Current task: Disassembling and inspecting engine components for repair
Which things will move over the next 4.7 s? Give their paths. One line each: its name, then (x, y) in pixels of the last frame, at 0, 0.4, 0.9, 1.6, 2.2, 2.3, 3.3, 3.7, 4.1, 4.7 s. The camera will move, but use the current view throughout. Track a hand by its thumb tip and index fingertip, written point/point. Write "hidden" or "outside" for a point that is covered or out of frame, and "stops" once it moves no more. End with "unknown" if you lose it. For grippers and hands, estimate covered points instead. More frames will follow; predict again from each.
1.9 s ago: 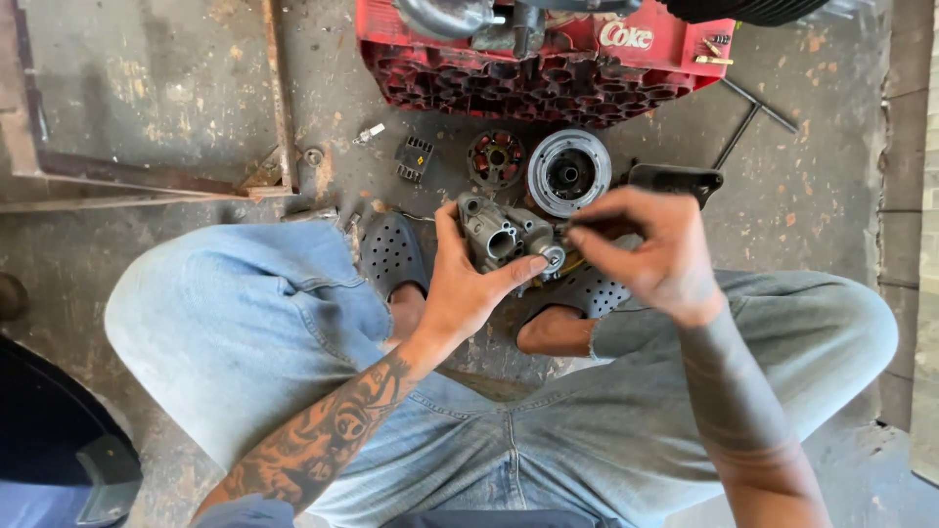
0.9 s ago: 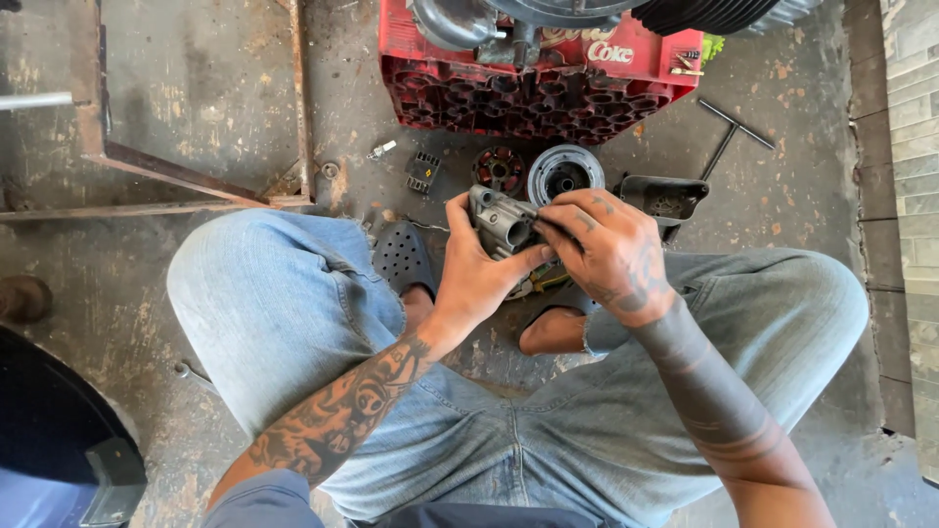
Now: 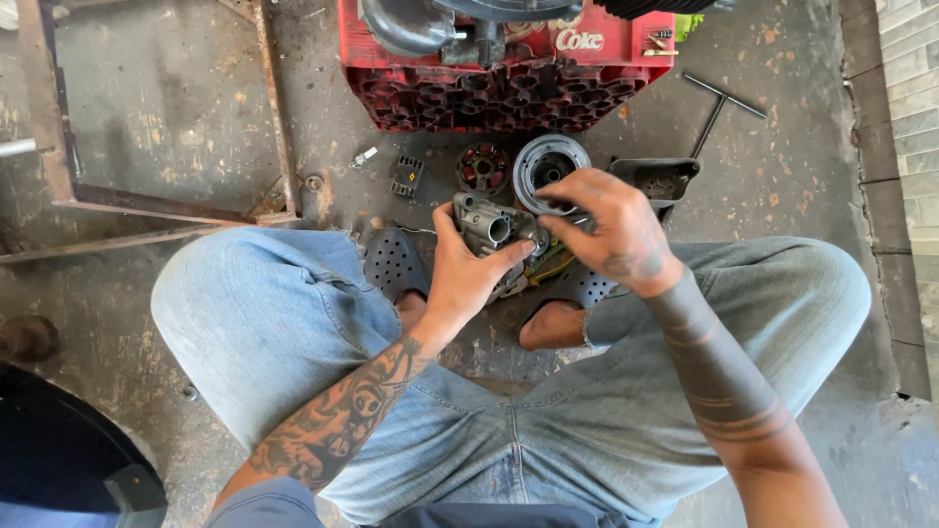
gray metal carburetor: (493, 229) (576, 207) (653, 210) (756, 214) (711, 255) (712, 255) (690, 234) stops
oval metal air filter: (509, 282) (509, 282) (509, 282) (509, 282) (509, 282) (509, 282) (509, 282) (509, 282) (492, 270) (449, 215)
left hand: (539, 246)/(476, 207) (551, 249)/(493, 214) (570, 240)/(541, 221) (599, 225)/(587, 210) (571, 215)/(577, 208) (564, 206)/(572, 202) (442, 166)/(447, 160) (435, 175)/(435, 167) (452, 185)/(447, 178) (466, 186)/(449, 195)
right hand: (543, 214)/(542, 197) (545, 213)/(549, 209) (555, 252)/(567, 214) (672, 237)/(706, 229) (682, 260)/(710, 268) (697, 256)/(723, 262) (518, 283)/(505, 248) (518, 288)/(510, 261) (509, 282)/(498, 257) (454, 262)/(466, 220)

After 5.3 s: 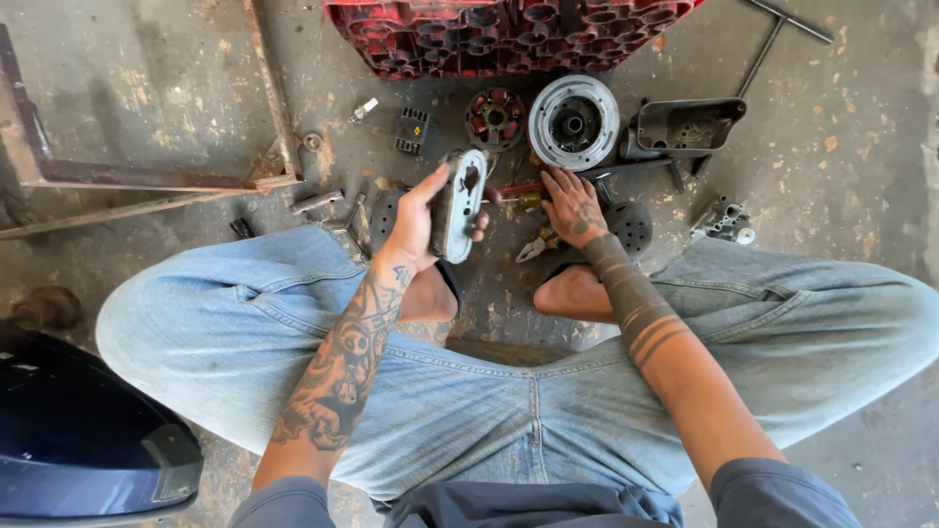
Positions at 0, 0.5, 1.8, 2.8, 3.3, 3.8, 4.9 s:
oval metal air filter: (459, 205) (428, 176) (546, 271) (632, 143) (630, 151) (626, 155) outside
red toothbrush: (519, 189) hidden (699, 354) (714, 252) (756, 177) (865, 108) outside
left hand: (441, 156)/(485, 174) (379, 131)/(447, 121) (497, 255)/(595, 247) (632, 76)/(666, 82) (606, 78)/(652, 74) (609, 85)/(654, 95) unknown
right hand: (545, 201)/(543, 171) (537, 202)/(532, 189) (733, 315)/(791, 298) (764, 219)/(818, 192) (794, 169)/(857, 138) (851, 129)/(938, 106) outside

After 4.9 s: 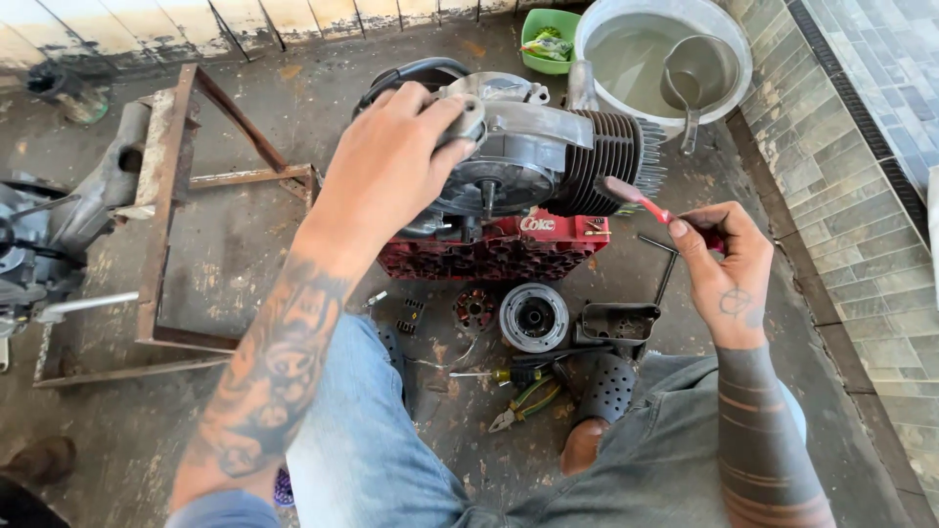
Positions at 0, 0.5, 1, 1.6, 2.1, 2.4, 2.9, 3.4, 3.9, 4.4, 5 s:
oval metal air filter: (461, 119) (461, 117) (464, 99) (483, 204) (493, 230) (525, 254) (519, 248) (528, 235) (525, 231) (535, 255) (490, 230)
red toothbrush: (651, 208) (632, 206) (618, 212) (631, 210) (585, 282) (605, 236) (623, 232) (596, 227) (586, 265) (590, 276) (645, 224)
left hand: (462, 136)/(462, 85) (465, 134)/(468, 109) (467, 120)/(465, 94) (450, 160)/(489, 140) (461, 193)/(491, 187) (500, 211)/(525, 216) (499, 216)/(519, 211) (533, 228)/(530, 207) (527, 256)/(530, 206) (524, 243)/(546, 225) (463, 194)/(491, 189)
right hand: (676, 229)/(685, 225) (662, 228)/(671, 225) (648, 230)/(656, 229) (654, 229)/(660, 224) (610, 279)/(625, 262) (630, 247)/(646, 239) (656, 244)/(676, 231) (622, 234)/(626, 231) (606, 288)/(601, 268) (618, 285)/(608, 310) (658, 249)/(654, 225)

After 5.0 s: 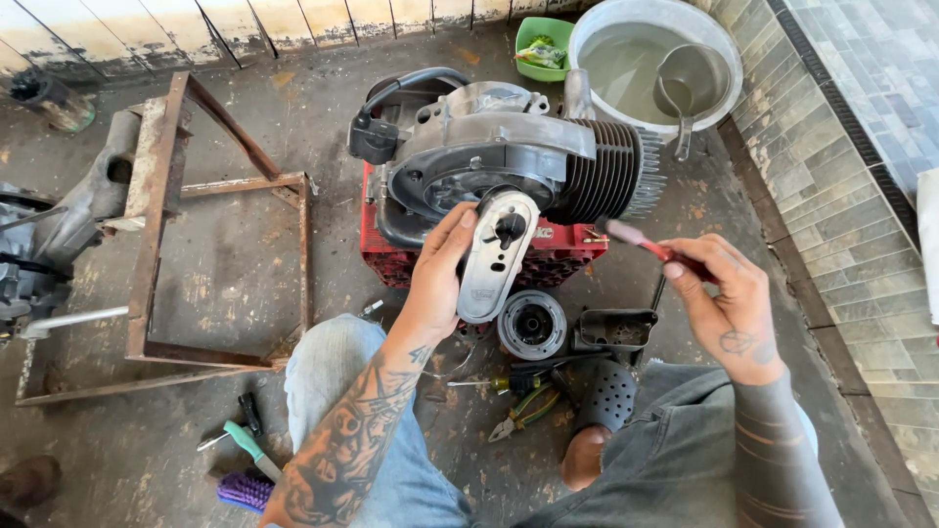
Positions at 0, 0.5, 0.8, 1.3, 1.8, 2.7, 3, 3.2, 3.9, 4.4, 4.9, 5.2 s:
oval metal air filter: (496, 255) (528, 286) (529, 284) (526, 255) (496, 266) (540, 275) (527, 262) (529, 270) (526, 272) (524, 270) (530, 281) (543, 287)
red toothbrush: (651, 248) (587, 293) (609, 278) (573, 269) (622, 291) (603, 268) (582, 278) (586, 275) (540, 338) (595, 276) (547, 333) (593, 291)
left hand: (469, 219)/(497, 214) (512, 241)/(530, 244) (519, 243)/(534, 255) (518, 247)/(529, 249) (472, 227)/(492, 217) (550, 263)/(547, 245) (523, 245)/(538, 234) (518, 246)/(537, 236) (505, 231)/(521, 243) (501, 234)/(515, 239) (515, 234)/(529, 250) (522, 245)/(533, 261)
right hand: (665, 273)/(660, 249) (617, 300)/(621, 285) (648, 282)/(650, 277) (597, 290)/(596, 284) (642, 305)/(640, 286) (631, 271)/(631, 266) (615, 301)/(602, 294) (617, 294)/(610, 285) (578, 323)/(578, 305) (613, 293)/(615, 275) (583, 318)/(585, 301) (611, 296)/(616, 279)

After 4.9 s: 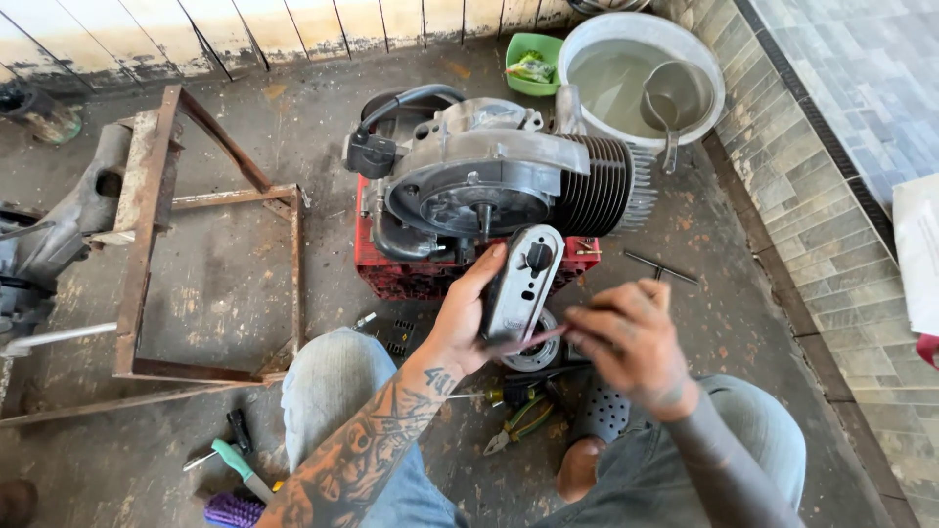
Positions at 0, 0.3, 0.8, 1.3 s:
oval metal air filter: (522, 287) (535, 293) stops
red toothbrush: (540, 339) (585, 296) (536, 332) (606, 265)
left hand: (507, 241)/(521, 256) (514, 251)/(526, 267) (519, 260)/(533, 270) (521, 255)/(532, 269)
right hand: (575, 323)/(578, 306) (603, 301)/(608, 284) (570, 321)/(575, 303) (614, 280)/(634, 270)

